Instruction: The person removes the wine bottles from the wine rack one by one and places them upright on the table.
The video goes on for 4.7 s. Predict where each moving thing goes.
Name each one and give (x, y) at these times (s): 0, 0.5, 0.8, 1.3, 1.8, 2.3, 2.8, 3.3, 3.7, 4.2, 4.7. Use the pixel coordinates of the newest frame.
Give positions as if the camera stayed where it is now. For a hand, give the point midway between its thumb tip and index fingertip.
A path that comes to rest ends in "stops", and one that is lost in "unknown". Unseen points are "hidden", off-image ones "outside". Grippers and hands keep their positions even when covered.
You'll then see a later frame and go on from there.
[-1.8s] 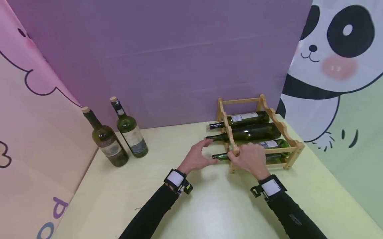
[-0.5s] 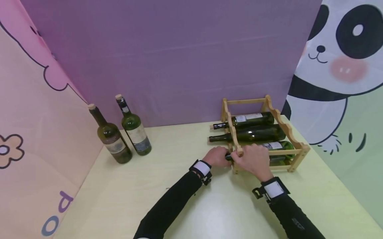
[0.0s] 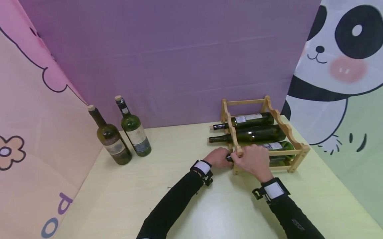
green wine bottle with white and grey label: (269, 149) (269, 148) (263, 144) (248, 146) (232, 151) (220, 153) (208, 154) (197, 153) (191, 153) (189, 154) (189, 157)
left hand: (231, 164) (231, 162) (226, 160) (216, 161) (207, 161) (195, 162) (184, 163) (172, 163) (164, 162) (160, 161) (159, 163)
right hand: (242, 156) (242, 156) (242, 156) (242, 156) (242, 156) (242, 156) (242, 156) (241, 156) (237, 150) (222, 147) (200, 154)

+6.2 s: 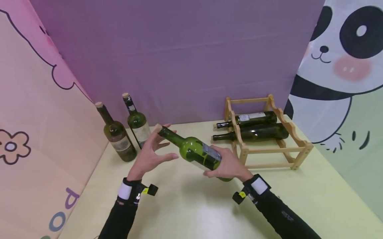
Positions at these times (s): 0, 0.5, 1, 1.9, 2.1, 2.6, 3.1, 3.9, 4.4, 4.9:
green wine bottle with white and grey label: (200, 153) (201, 152) (205, 154) (203, 156) (200, 155) (182, 150) (156, 149) (121, 153) (117, 156) (119, 156)
left hand: (175, 139) (187, 131) (211, 130) (211, 140) (207, 138) (187, 133) (160, 130) (122, 132) (117, 136) (115, 135)
right hand: (205, 164) (199, 165) (200, 165) (203, 161) (209, 153) (228, 141) (240, 149) (244, 154) stops

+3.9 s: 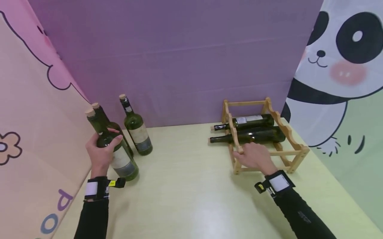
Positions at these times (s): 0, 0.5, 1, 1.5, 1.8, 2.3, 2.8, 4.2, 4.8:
left hand: (118, 133) (113, 137) (111, 136) (100, 135) (98, 142) (113, 148) (143, 140) (210, 132) (221, 135)

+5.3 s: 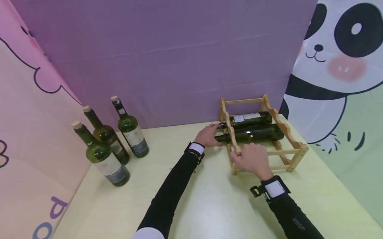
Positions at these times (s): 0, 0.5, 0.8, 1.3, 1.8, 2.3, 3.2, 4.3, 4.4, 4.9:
tapered olive-green wine bottle: (253, 134) (252, 134) (252, 134) (252, 134) (251, 134) (243, 133) (228, 135) (211, 137) (209, 137) (201, 139)
left hand: (224, 136) (224, 140) (225, 140) (225, 141) (225, 141) (217, 139) (203, 143) (187, 148) (186, 148) (175, 151)

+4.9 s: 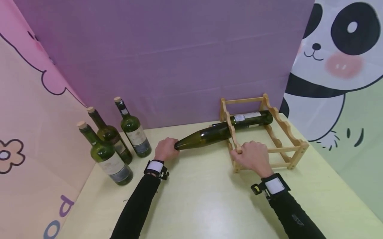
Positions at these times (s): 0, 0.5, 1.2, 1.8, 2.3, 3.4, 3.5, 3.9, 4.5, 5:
tapered olive-green wine bottle: (202, 138) (193, 141) (189, 145) (186, 149) (184, 151) (186, 155) (185, 155) (186, 151) (191, 148) (192, 152)
left hand: (177, 150) (167, 154) (157, 159) (154, 161) (154, 161) (156, 159) (156, 155) (149, 143) (172, 129) (201, 129)
right hand: (240, 154) (241, 154) (235, 144) (210, 149) (198, 147) (206, 152) (206, 152) (205, 154) (198, 163) (195, 165)

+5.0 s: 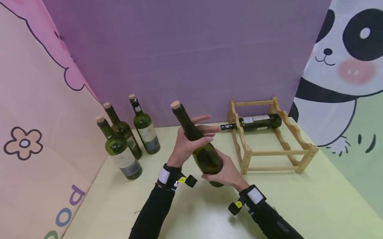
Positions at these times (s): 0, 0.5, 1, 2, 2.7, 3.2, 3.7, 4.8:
tapered olive-green wine bottle: (202, 149) (203, 151) (202, 149) (174, 139) (156, 140) (151, 142) (151, 142) (150, 139)
left hand: (212, 127) (209, 135) (206, 133) (177, 122) (158, 122) (151, 124) (151, 121) (147, 126)
right hand: (204, 163) (204, 162) (205, 161) (235, 141) (245, 153) (248, 156) stops

